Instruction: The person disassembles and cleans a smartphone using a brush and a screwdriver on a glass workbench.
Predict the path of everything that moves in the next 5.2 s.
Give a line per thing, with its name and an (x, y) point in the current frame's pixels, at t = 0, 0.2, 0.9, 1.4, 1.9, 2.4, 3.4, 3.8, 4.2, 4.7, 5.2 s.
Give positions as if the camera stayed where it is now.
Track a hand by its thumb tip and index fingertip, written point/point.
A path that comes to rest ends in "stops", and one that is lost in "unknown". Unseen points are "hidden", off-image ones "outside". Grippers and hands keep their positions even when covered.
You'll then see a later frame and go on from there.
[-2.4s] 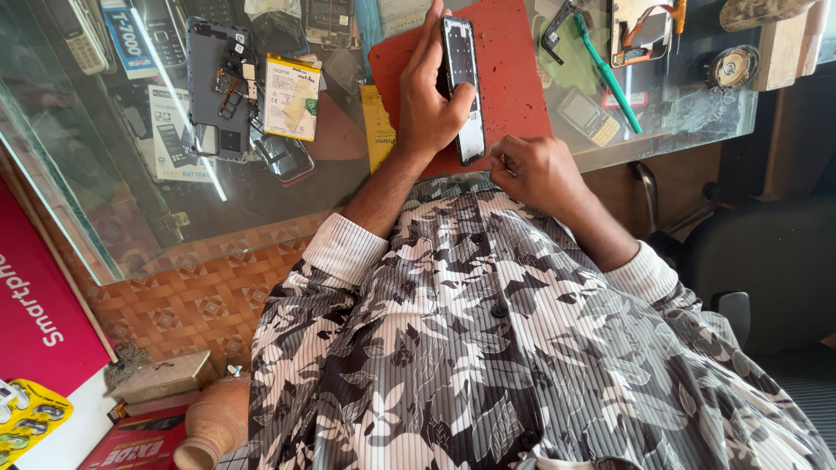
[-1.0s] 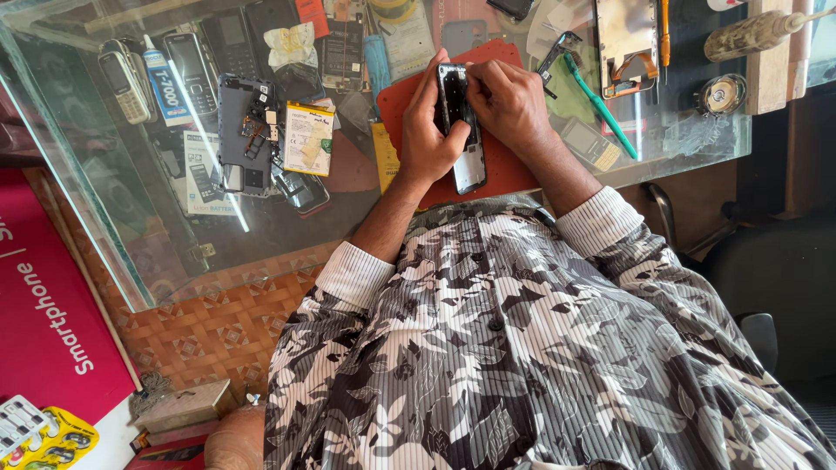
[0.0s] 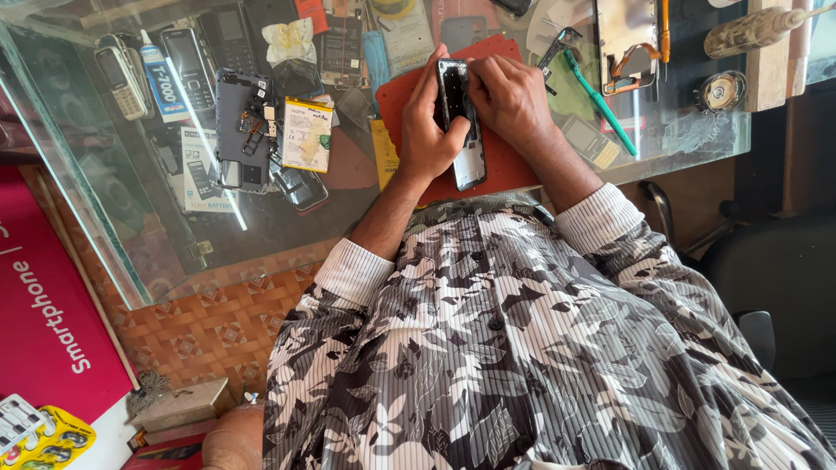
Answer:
small metal scraper blade: hidden hidden hidden hidden (491, 182) (480, 78) hidden hidden hidden hidden hidden
right hand: (472, 75)/(476, 69) (473, 73)/(478, 68) (473, 72)/(480, 68) (483, 112)/(493, 113) (495, 186)/(498, 182) (483, 82)/(489, 81) (459, 71)/(467, 67) (464, 73)/(470, 69) (465, 74)/(468, 67) (461, 75)/(469, 70) (472, 75)/(478, 71)

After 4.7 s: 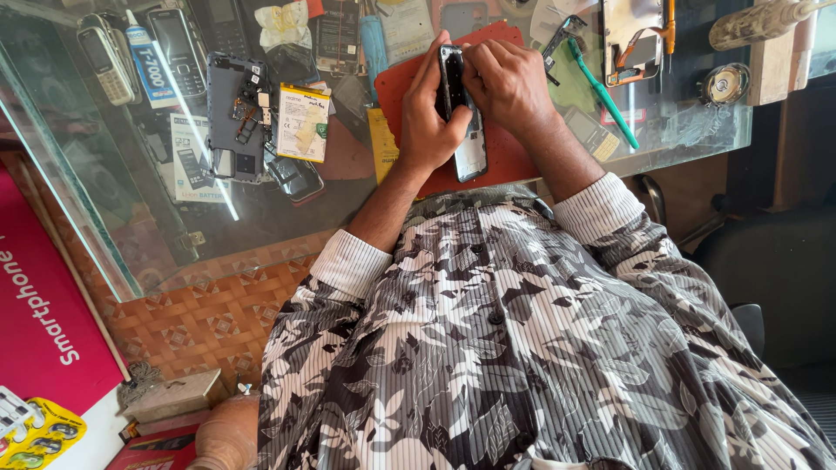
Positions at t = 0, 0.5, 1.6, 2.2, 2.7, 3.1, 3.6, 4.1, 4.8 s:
smartphone frame: (462, 114) (461, 113) (461, 114) (463, 114) (463, 116) (462, 117) (444, 112) stops
grimy squeeze bottle with nozzle: (758, 23) (758, 23) (758, 23) (758, 23) (758, 23) (758, 23) (758, 23) (746, 37) (548, 98)
left hand: (458, 105)/(444, 36) (456, 106)/(441, 37) (457, 107)/(442, 37) (459, 106)/(443, 39) (458, 106)/(441, 41) (455, 108)/(442, 44) (435, 81)/(423, 53) (443, 78)/(437, 70) (440, 74)/(435, 70)
right hand: (464, 64)/(472, 59) (475, 64)/(481, 60) (475, 64)/(482, 60) (484, 66)/(493, 66) (488, 125)/(503, 126) (515, 153)/(518, 151) (588, 108)/(586, 86) (744, 45)/(797, 29) (533, 107)/(557, 70)

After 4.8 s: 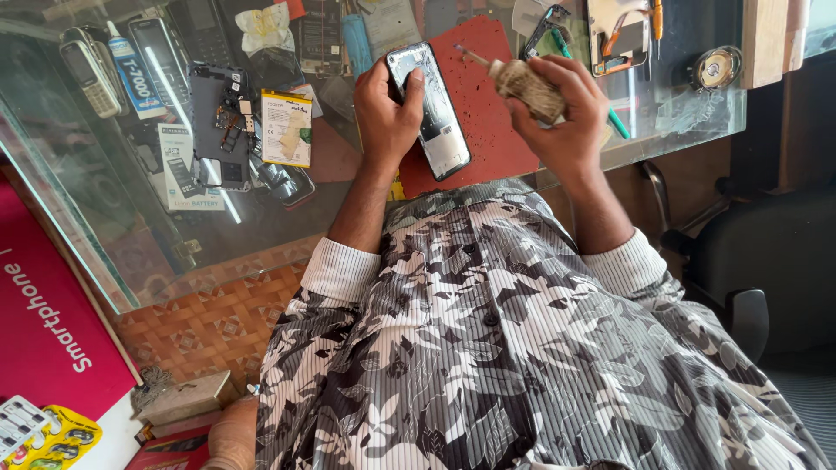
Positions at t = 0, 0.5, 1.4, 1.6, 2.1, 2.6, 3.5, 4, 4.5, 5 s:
green toothbrush: (592, 86) (592, 86) (592, 86) (592, 86) (592, 86) (592, 86) (601, 65) (520, 69) (553, 39) (472, 101)
grimy squeeze bottle with nozzle: (528, 89) (495, 79) (544, 170) (549, 177) (563, 167) (736, 49) outside stops
black plastic phone bracket: (538, 31) (538, 31) (538, 31) (538, 31) (538, 31) (538, 31) (538, 31) (538, 31) (558, 5) (548, 19)
right hand: (514, 98)/(536, 59) (482, 93)/(500, 53) (528, 180)/(542, 145) (532, 188)/(545, 153) (546, 176)/(563, 144) (711, 57)/(773, 40) (593, 89)/(600, 72) (509, 81)/(527, 81) (543, 46)/(554, 58) (484, 118)/(466, 61)

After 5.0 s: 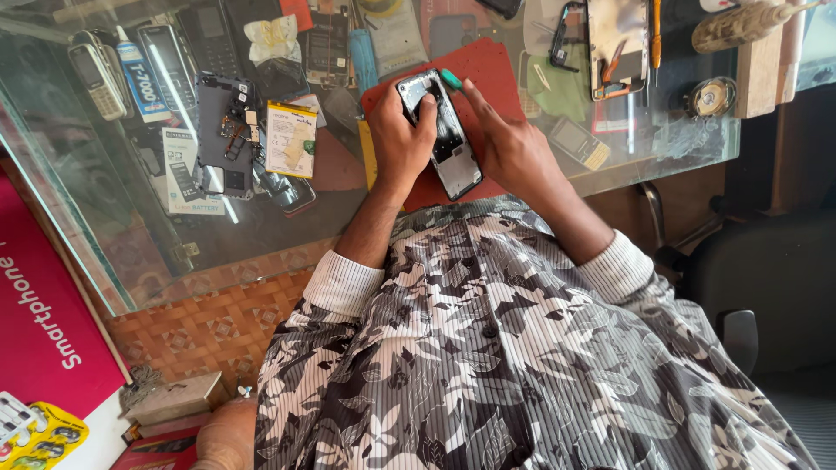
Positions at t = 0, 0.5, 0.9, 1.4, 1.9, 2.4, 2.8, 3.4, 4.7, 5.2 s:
smartphone frame: (440, 134) (439, 137) (438, 135) (437, 134) (438, 133) (438, 132) (436, 126) (429, 107) (431, 142) (424, 134)
green toothbrush: (481, 120) (466, 112) (473, 111) (483, 125) (482, 125) (476, 108) (531, 207) (513, 175) (510, 161) (498, 152)
left hand: (429, 95)/(422, 85) (430, 96)/(421, 84) (429, 96)/(422, 88) (427, 95)/(420, 84) (428, 94)/(421, 85) (429, 94)/(421, 86) (425, 89)/(417, 79) (413, 90)/(399, 68) (438, 134)/(403, 137) (426, 125)/(393, 123)
right hand: (490, 135)/(475, 80) (472, 126)/(455, 75) (485, 127)/(462, 80) (491, 150)/(465, 96) (493, 157)/(468, 102) (483, 141)/(461, 84) (541, 222)/(513, 172) (519, 197)/(500, 145) (517, 185)/(504, 133) (502, 179)/(490, 119)

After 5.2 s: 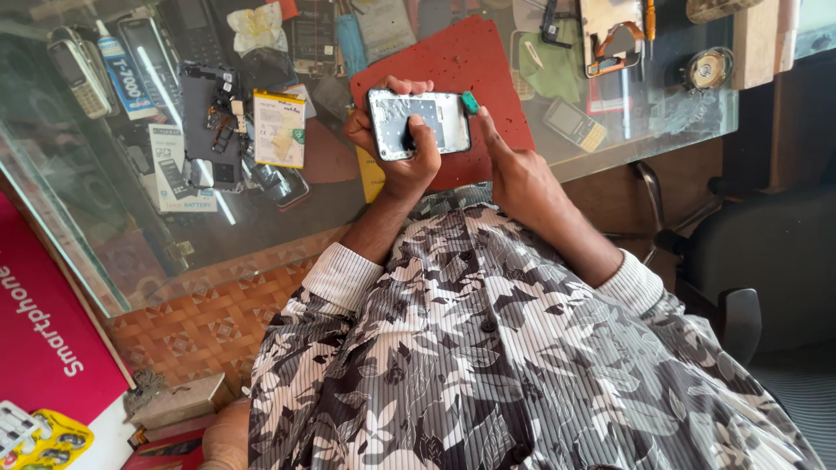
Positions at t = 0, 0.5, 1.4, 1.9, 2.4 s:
smartphone frame: (419, 124) (410, 103) (420, 103) (429, 120) (430, 118)
green toothbrush: (495, 141) (493, 140) (494, 170) (456, 95) (451, 97)
left hand: (421, 115)/(387, 114) (403, 81)/(375, 58) (413, 71)/(393, 58) (429, 87)/(409, 63) (427, 90)/(408, 57)
right hand: (499, 169)/(486, 108) (500, 164)/(476, 108) (503, 181)/(473, 128) (462, 113)/(441, 58) (455, 110)/(434, 56)

